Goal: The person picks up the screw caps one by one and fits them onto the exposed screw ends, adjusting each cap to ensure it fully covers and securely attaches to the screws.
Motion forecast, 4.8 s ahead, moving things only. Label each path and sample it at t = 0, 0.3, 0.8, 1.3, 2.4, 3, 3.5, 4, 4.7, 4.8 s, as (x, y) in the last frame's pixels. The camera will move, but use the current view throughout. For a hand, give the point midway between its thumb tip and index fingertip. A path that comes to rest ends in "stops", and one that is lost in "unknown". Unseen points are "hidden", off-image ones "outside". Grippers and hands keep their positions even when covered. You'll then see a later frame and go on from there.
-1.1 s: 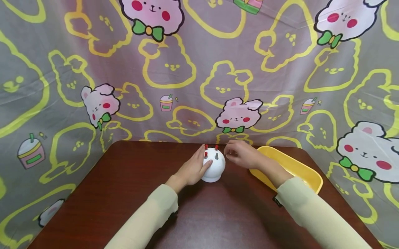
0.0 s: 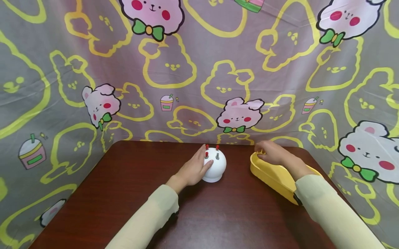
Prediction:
small red screw cap: hidden hidden (269, 160) (266, 161) hidden hidden hidden (265, 165) (254, 157) (252, 156)
right hand: (257, 155) (263, 157) (268, 162) (268, 164) (265, 170) unknown

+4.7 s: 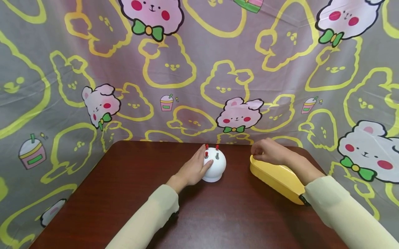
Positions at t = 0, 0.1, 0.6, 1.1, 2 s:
small red screw cap: (253, 157) (252, 156) (243, 150) (231, 145) (217, 150)
right hand: (254, 157) (252, 156) (244, 153) (231, 147) (216, 153)

